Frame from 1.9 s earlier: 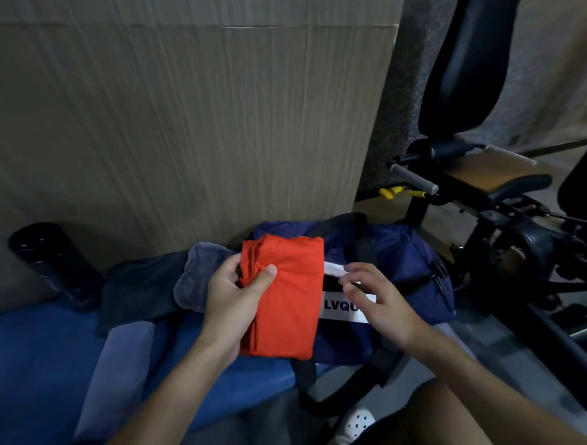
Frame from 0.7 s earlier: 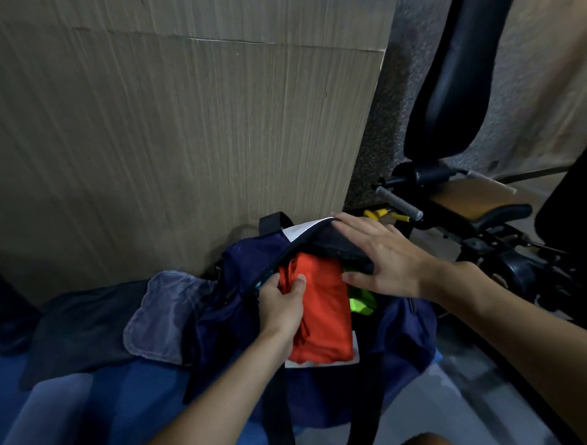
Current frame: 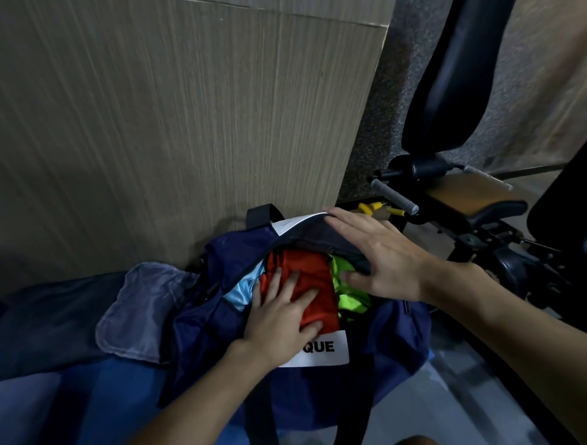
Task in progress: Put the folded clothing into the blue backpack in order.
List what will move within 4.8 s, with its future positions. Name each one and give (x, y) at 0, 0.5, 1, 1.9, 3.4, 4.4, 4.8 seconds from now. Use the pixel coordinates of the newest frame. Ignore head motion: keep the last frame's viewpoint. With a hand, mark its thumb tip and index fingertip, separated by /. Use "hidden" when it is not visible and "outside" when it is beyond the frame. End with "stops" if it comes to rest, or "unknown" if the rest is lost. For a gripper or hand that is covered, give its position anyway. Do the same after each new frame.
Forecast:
folded red garment: (306, 286) (309, 279) (304, 278) (289, 295) stops
dark grey garment: (53, 323) (53, 323) (53, 323) (53, 323) (104, 314) (87, 308) (44, 315)
left hand: (324, 320)/(318, 283) (315, 295)/(310, 265) (312, 307)/(316, 278) (145, 311)/(161, 290) (71, 329)/(67, 303) (46, 307)/(50, 292) (45, 315)/(19, 288)
right hand: (337, 274)/(323, 210) (338, 274)/(324, 210) (344, 280)/(329, 218) (254, 315)/(251, 271) (143, 280)/(164, 267) (82, 273)/(99, 258) (37, 274)/(40, 274)

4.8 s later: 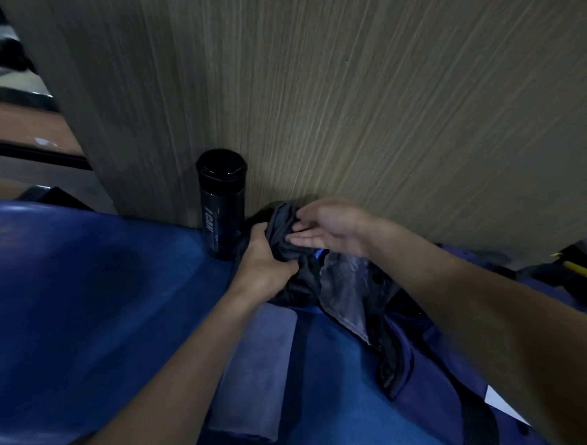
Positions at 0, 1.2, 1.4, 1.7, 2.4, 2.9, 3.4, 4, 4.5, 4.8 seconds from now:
dark grey garment: (290, 255) (361, 258) (461, 303) outside outside outside outside outside outside outside
navy blue duffel bag: (472, 353) (472, 353) (472, 353) (472, 353) (472, 353) outside outside outside (581, 399) (554, 393)
left hand: (301, 258)/(279, 223) (363, 244)/(329, 214) (454, 273)/(428, 250) outside outside outside outside/(582, 306) outside (572, 381)/outside outside
right hand: (298, 218)/(292, 216) (364, 218)/(362, 210) (457, 254)/(443, 241) outside outside outside outside outside outside outside

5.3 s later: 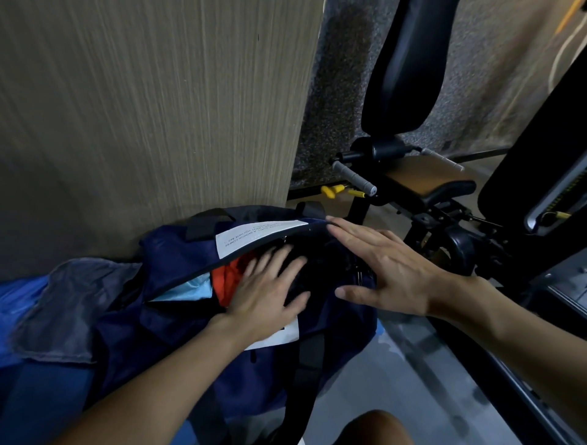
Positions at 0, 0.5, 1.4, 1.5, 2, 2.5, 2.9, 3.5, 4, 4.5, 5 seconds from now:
dark grey garment: (316, 273) (310, 271) (301, 278) stops
shiny blue satin garment: (16, 312) (16, 312) (16, 312) (16, 312) (16, 312) (16, 312) (21, 321) (22, 320) (13, 319) outside outside
navy blue duffel bag: (243, 314) (242, 317) (256, 309) (259, 308) (264, 294) stops
left hand: (305, 292)/(302, 258) (298, 310)/(301, 269) (277, 344)/(285, 289) (239, 337)/(249, 291) outside outside outside outside outside outside outside
right hand: (335, 292)/(327, 219) (337, 295)/(328, 221) (324, 300)/(311, 242) (306, 299)/(293, 249) (68, 346)/(70, 312) outside/(27, 315) (62, 294)/(94, 273) (67, 293)/(79, 286) (38, 289)/(47, 263) outside outside/(14, 278)

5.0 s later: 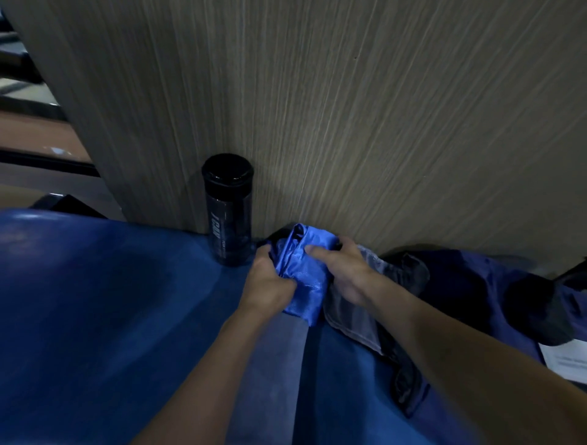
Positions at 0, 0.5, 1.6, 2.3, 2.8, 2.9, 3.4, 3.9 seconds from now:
shiny blue satin garment: (305, 272) (379, 262) outside outside outside outside outside (574, 324)
navy blue duffel bag: (500, 344) (500, 344) (500, 344) (500, 344) (506, 369) (508, 370) (557, 392) (577, 400)
left hand: (288, 284)/(282, 251) (377, 279)/(354, 240) outside outside (566, 420)/(548, 391) (569, 422)/(554, 391) outside outside
right hand: (302, 248)/(320, 242) (382, 240)/(396, 215) outside outside outside outside outside (574, 318)/(584, 313)

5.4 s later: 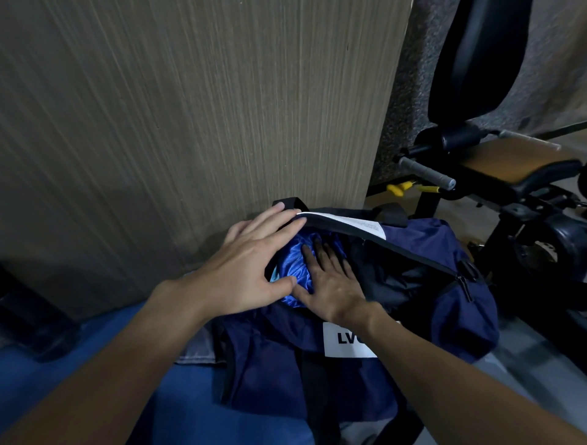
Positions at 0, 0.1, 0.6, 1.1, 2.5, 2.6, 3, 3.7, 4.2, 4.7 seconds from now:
shiny blue satin garment: (303, 264) (302, 266) (298, 268) (311, 286) stops
folded light blue towel: (125, 417) (125, 417) (125, 417) (125, 417) (368, 343) (405, 343) (421, 333) (364, 264) (360, 265) (369, 266)
navy blue duffel bag: (353, 317) (354, 317) (352, 319) (359, 330) (359, 330) (360, 328) (362, 323) (346, 320) (350, 319) (348, 327)
left hand: (298, 278)/(305, 212) (296, 278)/(304, 213) (291, 274)/(303, 220) (150, 383)/(157, 345) (332, 319)/(334, 296) (358, 306)/(361, 294) (368, 264)/(376, 226) (355, 236)/(369, 190) (354, 246)/(372, 199) (315, 270)/(333, 226)
right hand: (289, 282)/(305, 243) (287, 282)/(304, 244) (288, 279)/(304, 246) (189, 415)/(194, 374) (383, 330)/(400, 287) (420, 328)/(437, 287) (434, 320)/(426, 301) (353, 268)/(364, 241) (348, 262)/(364, 231) (327, 298)/(337, 268)

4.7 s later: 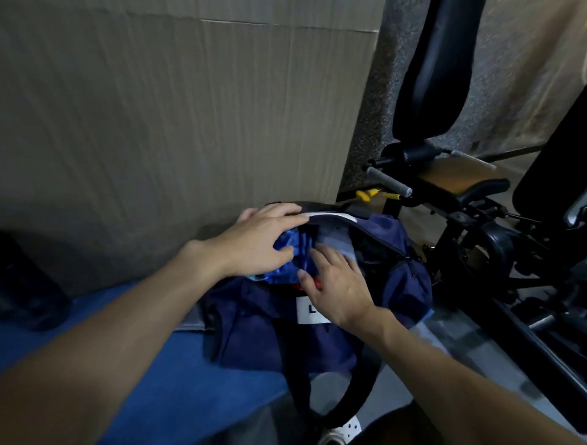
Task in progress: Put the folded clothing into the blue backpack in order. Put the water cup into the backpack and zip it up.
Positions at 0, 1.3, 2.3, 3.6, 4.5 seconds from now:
dark water bottle with black lid: (28, 284) (8, 287) (169, 318) (232, 336) hidden
navy blue duffel bag: (316, 294) (284, 293) (275, 297) (262, 297) (319, 287)
left hand: (293, 246)/(308, 213) (34, 279)/(2, 244) (161, 303)/(137, 295) (235, 344)/(225, 321) (299, 250)/(307, 237)
right hand: (301, 269)/(309, 250) (122, 336)/(138, 314) (239, 254)/(225, 234) (218, 246)/(189, 221) (332, 227)/(325, 211)

